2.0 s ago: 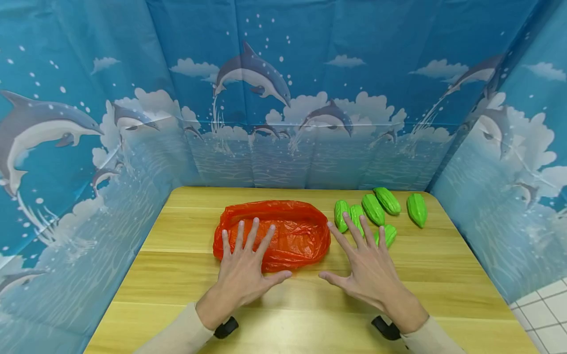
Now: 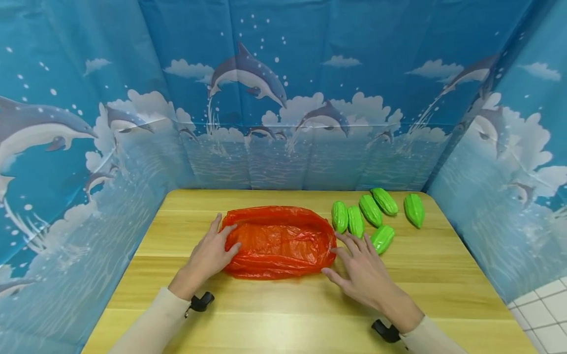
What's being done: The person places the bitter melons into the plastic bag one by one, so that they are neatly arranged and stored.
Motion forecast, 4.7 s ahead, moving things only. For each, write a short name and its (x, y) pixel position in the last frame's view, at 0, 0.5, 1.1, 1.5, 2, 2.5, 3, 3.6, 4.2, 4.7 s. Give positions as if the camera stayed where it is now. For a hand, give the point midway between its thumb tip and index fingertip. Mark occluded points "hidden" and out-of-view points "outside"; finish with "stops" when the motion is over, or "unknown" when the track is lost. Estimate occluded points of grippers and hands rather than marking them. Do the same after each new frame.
red plastic bag: (280, 242) (285, 246) (286, 247) (286, 249) (286, 249) (286, 249) (290, 252) stops
green bitter melon: (382, 239) (382, 239) (382, 239) (379, 239) (379, 240) (382, 243) (388, 242) (371, 236) (336, 226) (310, 230)
right hand: (336, 261) (356, 248) (391, 231) (393, 229) (393, 229) (395, 231) (401, 230) (383, 223) (345, 215) (318, 217)

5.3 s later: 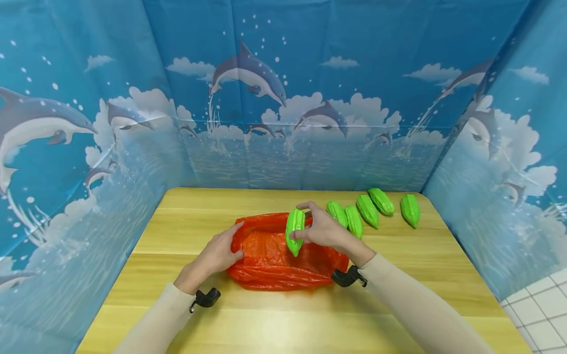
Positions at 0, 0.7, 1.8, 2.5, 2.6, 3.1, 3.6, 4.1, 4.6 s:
green bitter melon: (295, 231) (276, 241) (261, 248) stops
right hand: (302, 221) (282, 231) (272, 235) (282, 230) (284, 229) (300, 216) (323, 203) (336, 202) (339, 207)

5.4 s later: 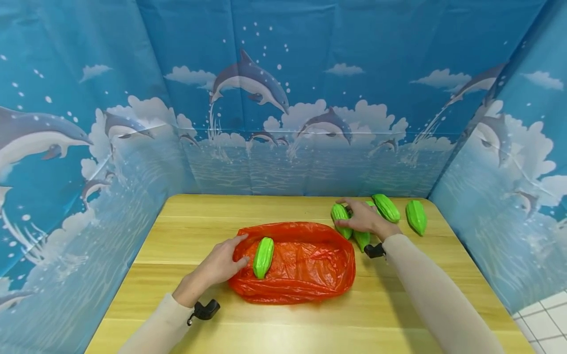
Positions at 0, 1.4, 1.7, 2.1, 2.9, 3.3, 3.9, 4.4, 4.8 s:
green bitter melon: (341, 220) (341, 209) (340, 208) (334, 210) (313, 225) (306, 231) (298, 239) (292, 242) (288, 248)
right hand: (344, 211) (347, 198) (345, 197) (339, 199) (318, 213) (311, 218) (304, 226) (298, 230) (294, 235)

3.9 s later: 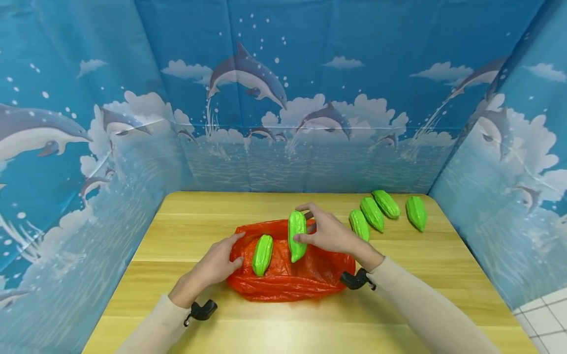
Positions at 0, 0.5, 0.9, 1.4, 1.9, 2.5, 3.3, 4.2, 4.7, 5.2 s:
green bitter melon: (297, 236) (290, 239) (287, 245) (284, 251) (277, 253) stops
right hand: (303, 223) (297, 226) (293, 231) (289, 239) (282, 241) (285, 242) (290, 237) (310, 222) (329, 212) (353, 208)

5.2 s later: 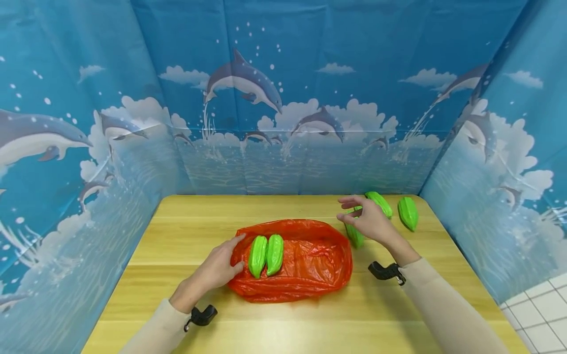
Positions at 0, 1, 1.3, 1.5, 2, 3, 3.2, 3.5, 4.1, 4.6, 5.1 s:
green bitter melon: (354, 233) (354, 233) (354, 233) (354, 233) (354, 230) (353, 231) (353, 230) (354, 229) (355, 226) (356, 223) (356, 220)
right hand: (346, 209) (363, 214) (365, 215) (364, 215) (360, 218) (356, 221) (356, 221) (358, 220) (360, 216) (360, 214) (361, 210)

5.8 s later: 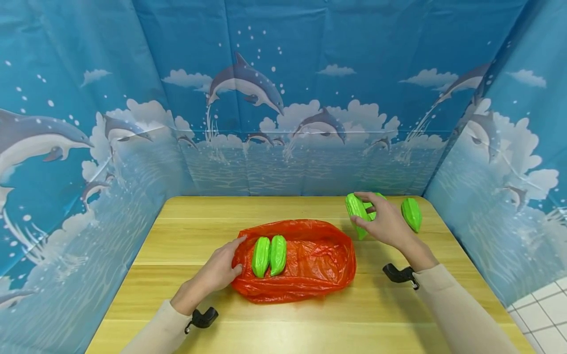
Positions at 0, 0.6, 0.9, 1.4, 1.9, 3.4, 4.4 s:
green bitter melon: (357, 215) (345, 217) (336, 224) (324, 233) (316, 235) (300, 251) (297, 253)
right hand: (362, 206) (351, 207) (341, 213) (327, 220) (318, 223) (304, 240) (310, 235)

